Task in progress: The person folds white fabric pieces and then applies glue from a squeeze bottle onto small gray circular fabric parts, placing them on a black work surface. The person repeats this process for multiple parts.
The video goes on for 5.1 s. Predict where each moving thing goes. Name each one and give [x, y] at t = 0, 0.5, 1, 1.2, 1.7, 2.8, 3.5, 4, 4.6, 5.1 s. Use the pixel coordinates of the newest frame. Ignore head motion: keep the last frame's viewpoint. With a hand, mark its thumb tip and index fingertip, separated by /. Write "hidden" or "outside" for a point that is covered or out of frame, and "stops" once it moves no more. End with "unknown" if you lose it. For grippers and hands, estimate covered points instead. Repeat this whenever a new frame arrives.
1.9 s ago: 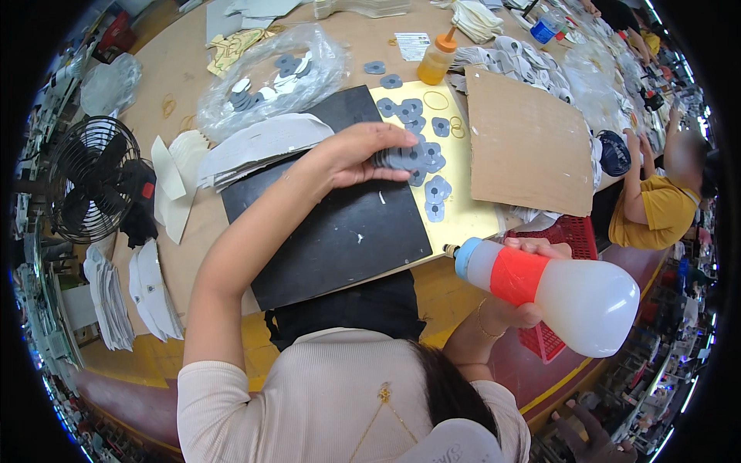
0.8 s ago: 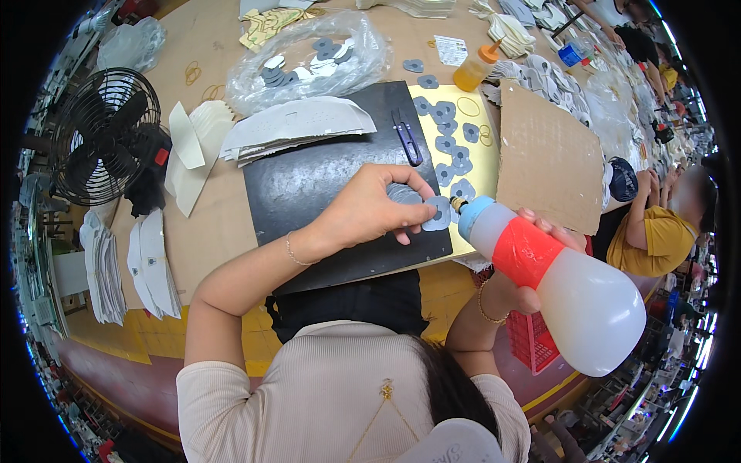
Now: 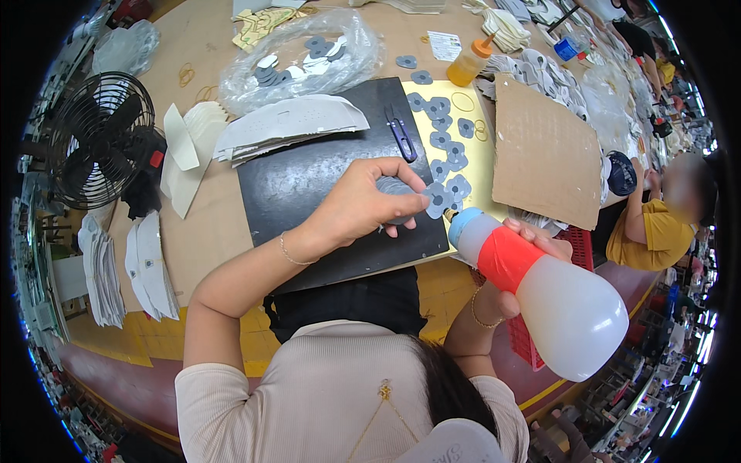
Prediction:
glue squeeze bottle with red band: [540, 284] [536, 283] [552, 291] [554, 293] [562, 289] [537, 276] [535, 279] [534, 277] [553, 280] [546, 272]
stack of gray fabric pieces: [395, 190] [398, 193] [411, 162] [412, 161] [416, 158] [399, 201] [392, 188] [400, 194] [419, 172] [429, 181]
gray round fabric piece: [437, 199] [442, 199] [445, 173] [444, 122] stops
gray round fabric piece: hidden hidden hidden hidden hidden [425, 211] [430, 196] [445, 196] [460, 179] [471, 184]
left hand: [428, 203]/[419, 195] [433, 204]/[423, 203] [437, 172]/[432, 174] [444, 143]/[438, 143] [428, 149]/[436, 146] [423, 216]/[421, 212] [423, 200]/[416, 194] [432, 202]/[427, 201] [450, 181]/[442, 183] [456, 190]/[451, 189]
right hand: [483, 312]/[537, 233] [482, 316]/[535, 233] [528, 331]/[548, 243] [531, 324]/[546, 246] [538, 321]/[555, 242] [481, 311]/[541, 225] [479, 306]/[532, 226] [482, 312]/[532, 229] [521, 312]/[556, 234] [501, 295]/[542, 228]

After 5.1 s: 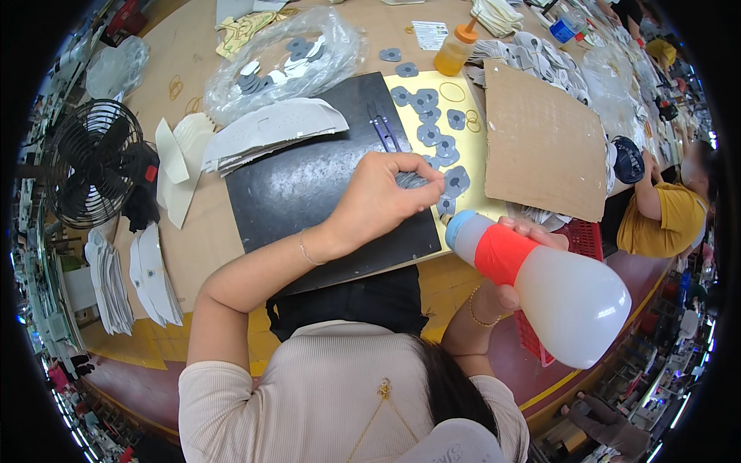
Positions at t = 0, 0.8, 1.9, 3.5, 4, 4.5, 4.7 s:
glue squeeze bottle with red band: [538, 277] [556, 289] [532, 299] [519, 311] [511, 304] [543, 299] [545, 301]
stack of gray fabric pieces: [410, 181] [401, 127] [358, 198] [369, 204] [364, 199] [386, 96] [385, 105]
gray round fabric piece: [456, 181] [447, 117] stops
gray round fabric piece: hidden hidden [380, 207] [382, 202] [385, 193] [400, 93] [416, 76]
left hand: [439, 189]/[435, 187] [415, 111]/[424, 111] [394, 208]/[386, 204] [406, 218]/[399, 222] [406, 200]/[395, 210] [409, 104]/[395, 114] [423, 86]/[410, 91]
right hand: [486, 302]/[536, 226] [525, 328]/[555, 239] [482, 350]/[547, 245] [462, 352]/[552, 257] [453, 347]/[520, 249] [516, 343]/[541, 251] [515, 342]/[543, 252]

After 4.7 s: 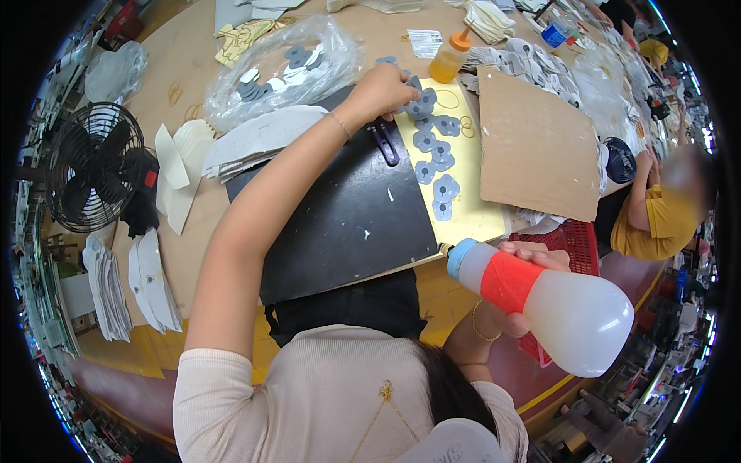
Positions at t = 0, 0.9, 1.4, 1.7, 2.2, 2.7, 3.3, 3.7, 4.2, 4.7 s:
glue squeeze bottle with red band: [542, 296] [556, 273] [524, 277] [547, 278] [541, 282] [543, 289] [513, 292] [520, 287] [533, 282] [527, 274]
stack of gray fabric pieces: [384, 113] [374, 196] [365, 189] [365, 195] [373, 203] [369, 193] [374, 190] [380, 190] [368, 151] [356, 116]
gray round fabric piece: [413, 84] [398, 78] [398, 78] [398, 78] [398, 78] [398, 78] [398, 78] [398, 78] hidden hidden
gray round fabric piece: hidden [401, 176] [404, 192] [408, 201] [412, 211] [411, 197] [422, 189] [428, 189] [403, 84] [404, 79]
left hand: [420, 94]/[407, 99] [401, 186]/[402, 194] [403, 204]/[391, 197] [401, 203]/[394, 208] [406, 215]/[404, 213] [405, 204]/[399, 204] [410, 198]/[403, 196] [415, 196]/[407, 196] [402, 88]/[395, 88] [366, 104]/[379, 100]
right hand: [515, 336]/[538, 250] [532, 332]/[566, 220] [474, 311]/[536, 215] [511, 334]/[562, 218] [488, 334]/[551, 220] [501, 347]/[558, 230] [444, 322]/[516, 233] [458, 320]/[525, 231] [475, 289]/[513, 231] [472, 285]/[504, 228]

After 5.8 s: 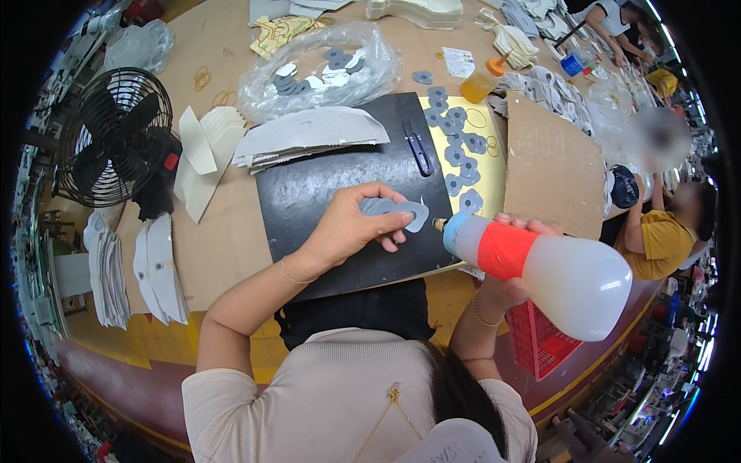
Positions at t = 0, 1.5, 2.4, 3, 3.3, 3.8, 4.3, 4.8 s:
glue squeeze bottle with red band: [538, 266] [513, 295] [529, 294] [575, 304] [580, 299] [563, 295] [534, 300] [521, 304]
stack of gray fabric pieces: [377, 207] [389, 211] [398, 217] [396, 204] [395, 196] [392, 183] [397, 207] [405, 215]
gray round fabric piece: [412, 215] [427, 213] [426, 229] [440, 95] stops
gray round fabric piece: hidden hidden hidden hidden hidden [424, 182] [431, 210] [423, 220]
left hand: [407, 219]/[404, 210] [418, 220]/[409, 214] [425, 228]/[426, 221] [441, 101]/[434, 99] [439, 82]/[433, 74] [424, 186]/[429, 176] [430, 220]/[419, 221] [429, 233]/[421, 232]
right hand: [511, 292]/[532, 217] [456, 320]/[511, 244] [485, 322]/[549, 245] [550, 330]/[591, 266] [558, 326]/[591, 263] [540, 332]/[578, 249] [475, 327]/[544, 249] [462, 339]/[532, 254]

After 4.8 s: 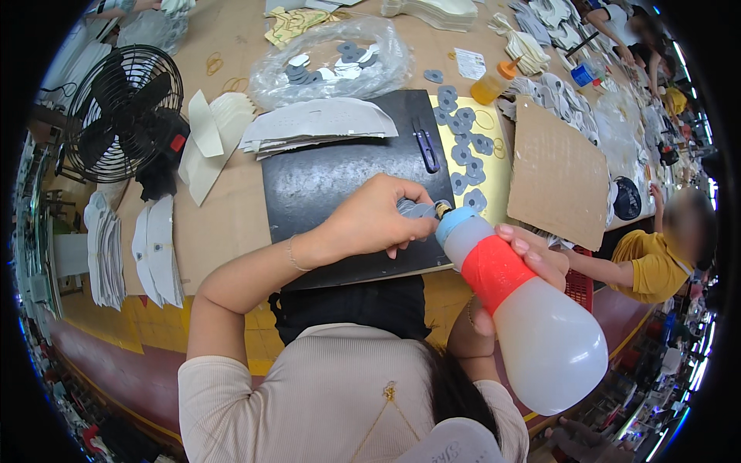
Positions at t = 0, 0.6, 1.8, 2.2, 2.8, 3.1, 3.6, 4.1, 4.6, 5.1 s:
glue squeeze bottle with red band: [523, 301] [541, 309] [568, 309] [573, 315] [554, 289] [545, 283] [546, 288] [543, 295] [543, 296] [550, 298]
stack of gray fabric pieces: [410, 208] [404, 198] [430, 177] [429, 183] [425, 195] [425, 201] [422, 193] [419, 191] [422, 191] [426, 128]
gray round fabric piece: [428, 213] [443, 203] [439, 193] [467, 172] [480, 164] [480, 164] [480, 164] [480, 164] [480, 164] hidden
gray round fabric piece: hidden hidden hidden hidden [455, 210] [455, 217] [456, 207] [462, 202] [468, 200] [467, 153]
left hand: [434, 227]/[425, 226] [439, 212]/[430, 214] [450, 188]/[441, 193] [463, 177]/[459, 173] [453, 214]/[446, 210] [452, 218]/[448, 215] [453, 209]/[444, 202] [453, 203]/[442, 201] [455, 200]/[448, 205] [454, 146]/[445, 150]
right hand: [462, 334]/[536, 250] [494, 344]/[559, 264] [547, 335]/[576, 275] [554, 339]/[579, 282] [511, 315]/[566, 246] [491, 303]/[558, 239] [490, 307]/[555, 244] [485, 316]/[550, 249] [489, 319]/[551, 251] [510, 332]/[551, 259]

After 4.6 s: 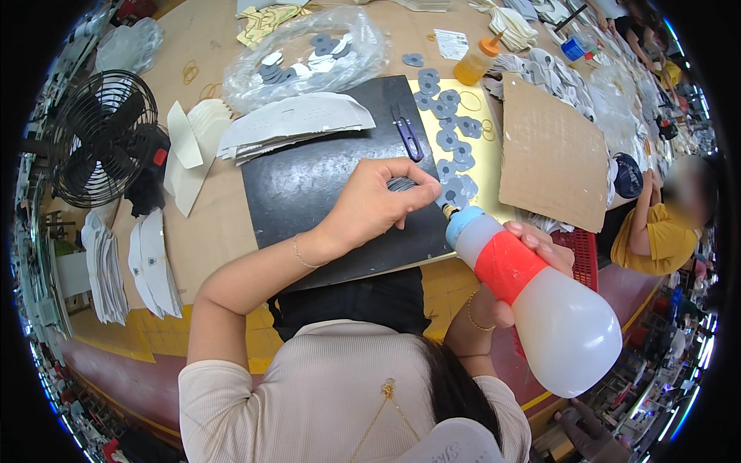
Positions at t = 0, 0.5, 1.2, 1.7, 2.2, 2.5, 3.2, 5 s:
glue squeeze bottle with red band: [535, 293] [543, 293] [556, 290] [559, 286] [537, 287] [537, 301] [520, 295] [555, 296]
stack of gray fabric pieces: [401, 184] [403, 116] [404, 60] [383, 163] [389, 191] [382, 182] [392, 195] [421, 122]
gray round fabric piece: [449, 191] [447, 139] [426, 66] stops
gray round fabric piece: hidden hidden hidden [422, 173] [432, 203] [428, 192] [413, 200] [432, 118]
left hand: [437, 191]/[430, 196] [434, 133]/[426, 138] [421, 50]/[418, 51] [413, 173]/[414, 159] [423, 206]/[417, 197] [419, 194]/[413, 192] [424, 212]/[420, 208] [440, 113]/[442, 114]
right hand: [476, 319]/[543, 243] [500, 331]/[544, 250] [521, 321]/[555, 248] [530, 331]/[569, 241] [478, 316]/[555, 237] [482, 336]/[553, 249] [464, 334]/[535, 243] [503, 324]/[554, 254]

